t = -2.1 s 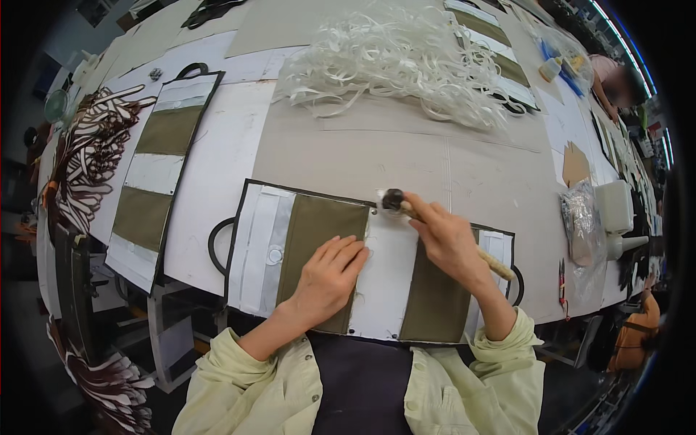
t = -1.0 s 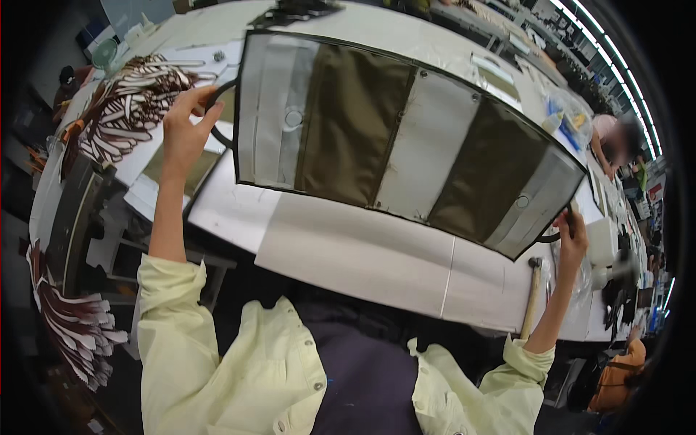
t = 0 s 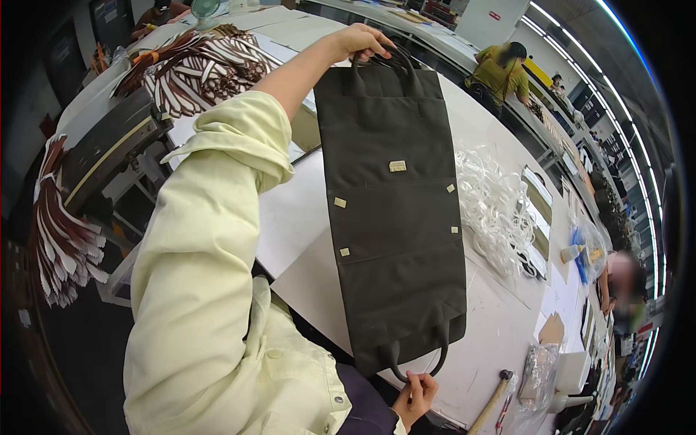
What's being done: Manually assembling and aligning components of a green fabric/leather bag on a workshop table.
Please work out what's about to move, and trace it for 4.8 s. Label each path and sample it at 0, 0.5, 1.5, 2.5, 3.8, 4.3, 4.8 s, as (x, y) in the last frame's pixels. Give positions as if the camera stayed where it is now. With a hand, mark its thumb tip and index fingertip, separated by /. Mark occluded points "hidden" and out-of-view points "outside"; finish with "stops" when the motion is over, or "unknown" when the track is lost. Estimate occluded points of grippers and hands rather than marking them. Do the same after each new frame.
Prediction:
olive bag panel with handles and dark edging: (396, 217) (368, 218) (353, 221) (357, 218) (436, 306) (429, 305) (425, 303)
left hand: (386, 54)/(397, 48) (349, 60)/(358, 52) (300, 64)/(312, 55) (304, 51)/(320, 40) (303, 215)/(325, 230) (391, 334)/(400, 332) (393, 337)/(395, 331)
right hand: (410, 385)/(411, 373) (400, 380)/(397, 370) (405, 375)/(403, 360) (387, 383)/(385, 365) (507, 332)/(520, 315) (401, 367)/(406, 368) (391, 348)/(395, 353)

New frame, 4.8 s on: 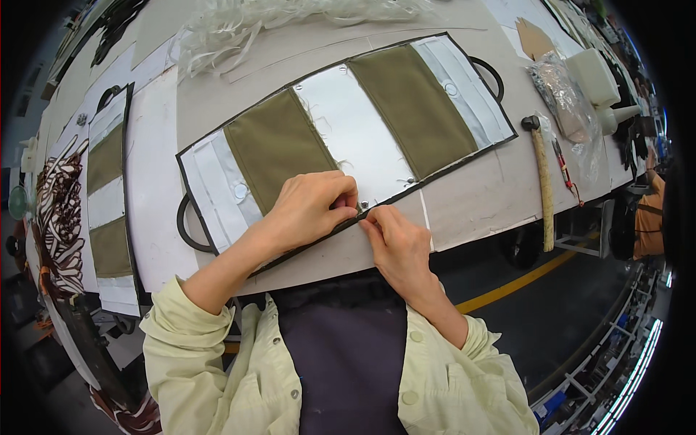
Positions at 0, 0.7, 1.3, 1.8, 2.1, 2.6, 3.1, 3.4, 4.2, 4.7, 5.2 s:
olive bag panel with handles and dark edging: (353, 133) (355, 136) (358, 133) (369, 135) (366, 131) (66, 161) (105, 201) stops
left hand: (351, 210)/(346, 203) (351, 213)/(346, 208) (348, 203)/(343, 198) (196, 222)/(184, 210) (191, 225)/(187, 209) (111, 363)/(102, 359) (115, 356)/(109, 352) (130, 339)/(115, 325) unknown
right hand: (364, 222)/(373, 224) (366, 221)/(374, 223) (386, 210)/(390, 209) (503, 92)/(512, 88) (514, 66)/(511, 62) outside (88, 54)/(79, 54) (100, 81)/(92, 74) (429, 175)/(425, 167) (488, 53)/(483, 53) outside

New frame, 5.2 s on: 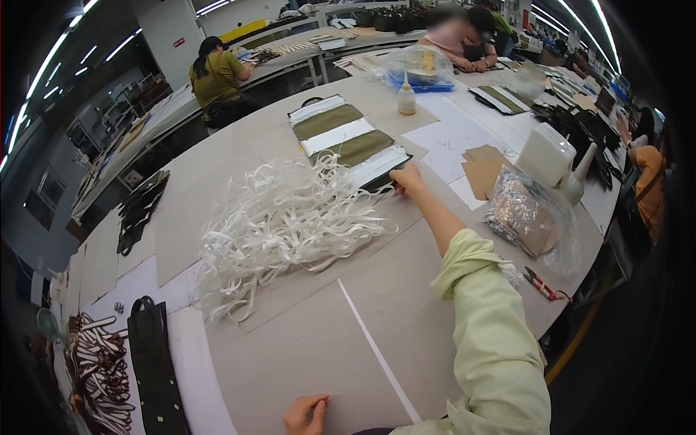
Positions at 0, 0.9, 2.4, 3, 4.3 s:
olive and white bag panel with handles: (340, 137) (204, 233) (333, 379) stops
white tape strip: hidden hidden hidden (224, 244) (208, 259)
left hand: (320, 403)/(320, 398) (252, 390)/(274, 378) (224, 305)/(231, 313) (231, 259)/(228, 256) (157, 287)/(167, 301)

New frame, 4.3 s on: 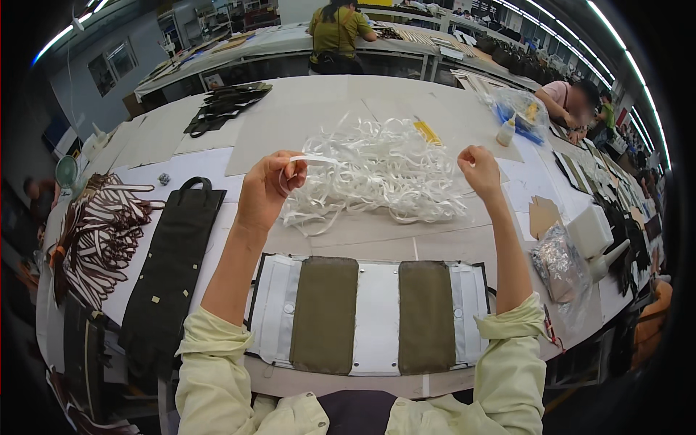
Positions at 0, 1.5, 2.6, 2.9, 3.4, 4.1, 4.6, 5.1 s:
white tape strip: (332, 161) (415, 290) (339, 291) (360, 272) (399, 299) (383, 274) (373, 266) (373, 280)
left hand: (277, 158)/(280, 174) (377, 218)/(410, 218) (314, 287)/(322, 287) (323, 268)/(328, 266) (304, 291)/(302, 292) (255, 272)/(259, 271) (260, 267)/(258, 265) (275, 273)/(272, 273)
right hand: (458, 150)/(459, 151) (455, 202)/(444, 204) (414, 140)/(406, 134) (302, 183)/(308, 188) (466, 303)/(463, 306) (474, 267)/(469, 267) (468, 260)/(467, 260) (476, 273)/(478, 276)

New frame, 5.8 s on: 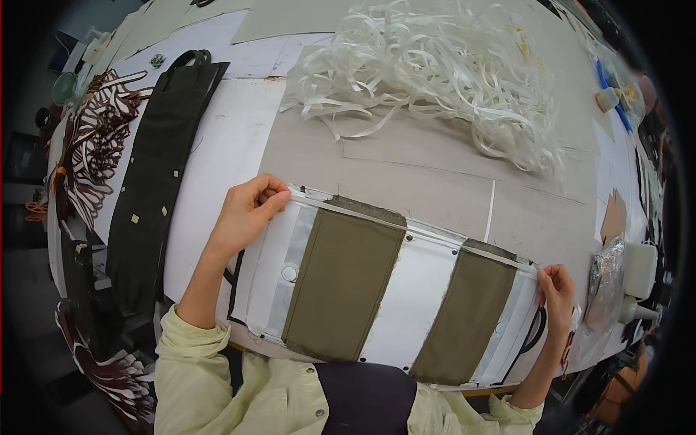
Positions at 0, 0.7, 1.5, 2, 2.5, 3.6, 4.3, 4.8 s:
white tape strip: (426, 236) (417, 227) (411, 221) (411, 224) (413, 223) (428, 231) (425, 239) (425, 236)
left hand: (288, 194)/(284, 196) (292, 196)/(291, 194) (305, 242)/(303, 213) (307, 242)/(299, 210) (305, 243)/(298, 209) (299, 241)/(296, 200) (311, 245)/(306, 202) (335, 255)/(346, 206)
right hand: (542, 271)/(541, 276) (325, 211)/(323, 192) (310, 194)/(325, 201) (310, 192)/(325, 203) (309, 192)/(324, 203) (483, 245)/(485, 255) (471, 253)/(477, 256) (470, 249)/(478, 252)

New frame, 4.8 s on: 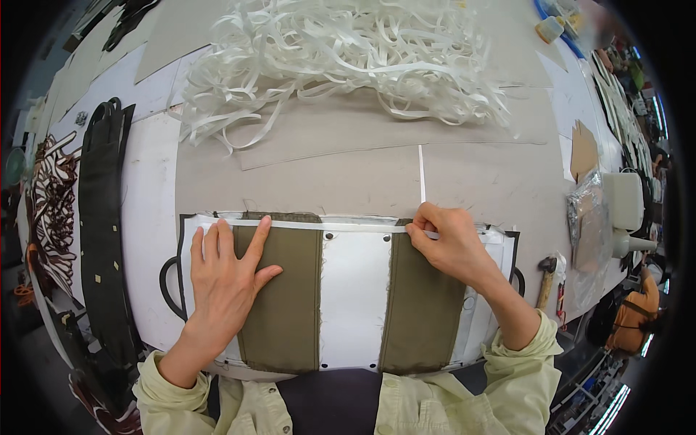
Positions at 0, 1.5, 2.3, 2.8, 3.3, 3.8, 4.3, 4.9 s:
white tape strip: (355, 227) (358, 227) (365, 229) (371, 227) (373, 228) (374, 227) (373, 228) (366, 226)
left hand: (270, 269)/(262, 219) (384, 284)/(401, 230) (392, 278)/(407, 225) (404, 269)/(427, 231) (433, 263)/(463, 234) (441, 256)/(470, 228) stops
right hand: (411, 227)/(422, 228) (486, 234)/(488, 237) (488, 230)/(489, 235) (490, 234)/(493, 240) (486, 232)/(489, 238) (488, 234)/(492, 239) (490, 264)/(494, 240) (486, 257)/(489, 234)

